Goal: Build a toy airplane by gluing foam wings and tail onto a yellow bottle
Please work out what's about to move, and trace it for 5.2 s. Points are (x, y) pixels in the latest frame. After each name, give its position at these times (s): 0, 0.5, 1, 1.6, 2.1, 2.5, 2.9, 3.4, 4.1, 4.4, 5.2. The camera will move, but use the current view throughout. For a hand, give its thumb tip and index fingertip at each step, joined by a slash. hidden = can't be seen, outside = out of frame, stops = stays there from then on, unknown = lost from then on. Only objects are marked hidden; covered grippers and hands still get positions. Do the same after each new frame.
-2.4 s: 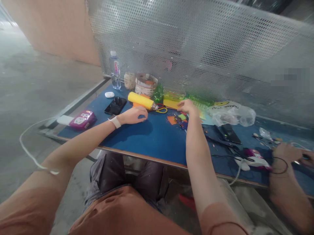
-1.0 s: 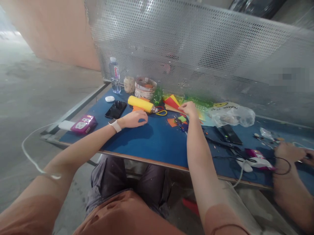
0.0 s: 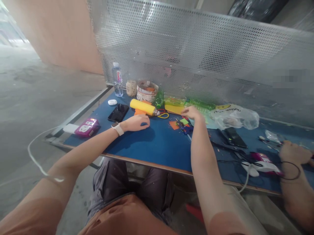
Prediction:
yellow foam sheet: (174, 108) (178, 104) (178, 102) (179, 102) (176, 107) (177, 104) (178, 101) (193, 87) (144, 101) (143, 100) (144, 104)
left hand: (148, 126)/(147, 128) (148, 126)/(147, 128) (148, 126)/(147, 129) (148, 127)/(147, 130) (148, 127)/(147, 130) (148, 127)/(147, 130) (148, 127)/(147, 130) (148, 126)/(149, 127) (151, 120)/(151, 113) (144, 111)/(148, 109) (142, 109)/(146, 108)
right hand: (182, 116)/(180, 115) (184, 114)/(182, 115) (185, 113)/(183, 114) (187, 109)/(185, 110) (185, 110)/(184, 110) unknown

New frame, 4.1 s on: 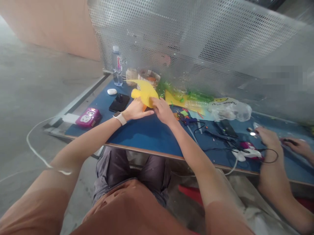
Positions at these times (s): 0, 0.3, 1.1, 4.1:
left hand: (154, 111)/(153, 104) (146, 101)/(149, 100) (143, 99)/(147, 98) (132, 96)/(128, 92)
right hand: (151, 106)/(146, 106) (149, 108)/(148, 99) (169, 102)/(165, 104) (160, 106)/(161, 106)

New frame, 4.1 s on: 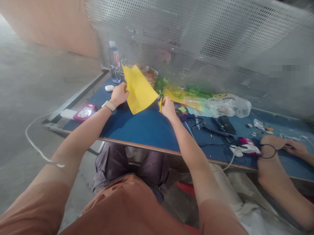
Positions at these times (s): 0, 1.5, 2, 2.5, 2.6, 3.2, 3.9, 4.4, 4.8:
yellow foam sheet: (138, 89) (147, 81) (150, 91) (140, 71) (137, 70) (130, 51) (138, 48) stops
scissors with yellow and red handles: (161, 102) (171, 95) (172, 96) (162, 102) (160, 102) (154, 106) stops
left hand: (131, 93)/(126, 88) (138, 90)/(136, 86) (139, 100)/(136, 98) (126, 82)/(124, 83) (125, 80)/(122, 81) (124, 75)/(125, 74) (127, 76)/(131, 76) (132, 75)/(133, 79) (134, 79)/(134, 82)
right hand: (158, 103)/(160, 102) (164, 92)/(170, 91) (166, 91)/(173, 97) (155, 93)/(165, 96) (151, 95)/(162, 98) (142, 102)/(151, 110) (141, 100)/(150, 110) (142, 98)/(148, 111) (144, 98)/(150, 110)

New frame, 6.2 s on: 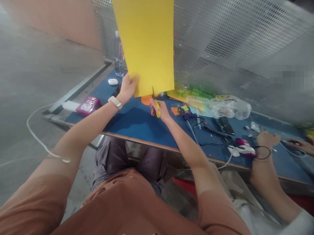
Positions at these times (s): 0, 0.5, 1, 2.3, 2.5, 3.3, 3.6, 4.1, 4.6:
yellow foam sheet: (147, 44) (149, 45) (148, 46) (149, 48) (147, 50) (150, 69) (156, 69) (156, 75) (156, 77)
left hand: (138, 74)/(139, 74) (138, 73)/(139, 76) (138, 74)/(140, 75) (141, 75)/(140, 78) (142, 75)/(140, 78) (141, 76)/(141, 80) (142, 78)/(141, 81) (145, 79)/(142, 83) (145, 79)/(144, 82)

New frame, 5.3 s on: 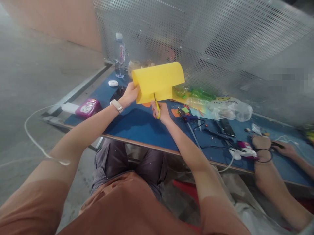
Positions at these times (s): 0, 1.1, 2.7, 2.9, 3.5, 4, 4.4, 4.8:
yellow foam sheet: (157, 81) (160, 86) (157, 93) (157, 92) (154, 88) (157, 77) (158, 75) (159, 74)
left hand: (147, 83)/(146, 86) (146, 89)/(145, 91) (147, 92)/(146, 93) (146, 93)/(146, 90) (144, 97)/(144, 94) (146, 93)/(147, 93) stops

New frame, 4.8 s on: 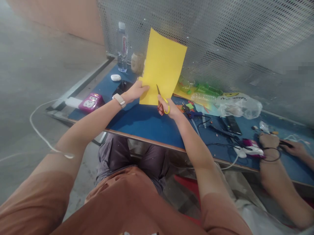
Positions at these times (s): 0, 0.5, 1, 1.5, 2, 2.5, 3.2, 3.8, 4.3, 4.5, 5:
yellow foam sheet: (163, 67) (168, 72) (171, 71) (174, 71) (171, 74) (164, 79) (158, 85) (164, 78) (166, 80) stops
left hand: (150, 88)/(152, 87) (149, 89)/(149, 87) (149, 88)/(146, 88) (149, 89)/(142, 89) (150, 90)/(142, 89) (153, 91)/(142, 87) (155, 79)/(146, 89) (160, 85)/(153, 92) (159, 80)/(152, 91) stops
right hand: (153, 90)/(159, 105) (151, 92)/(160, 105) (151, 94)/(160, 106) (151, 96)/(160, 106) (151, 97)/(161, 107) (150, 98)/(161, 108) (156, 88)/(162, 102) (156, 88)/(154, 100) (153, 88)/(155, 102) (154, 89)/(156, 103) (156, 87)/(159, 102)

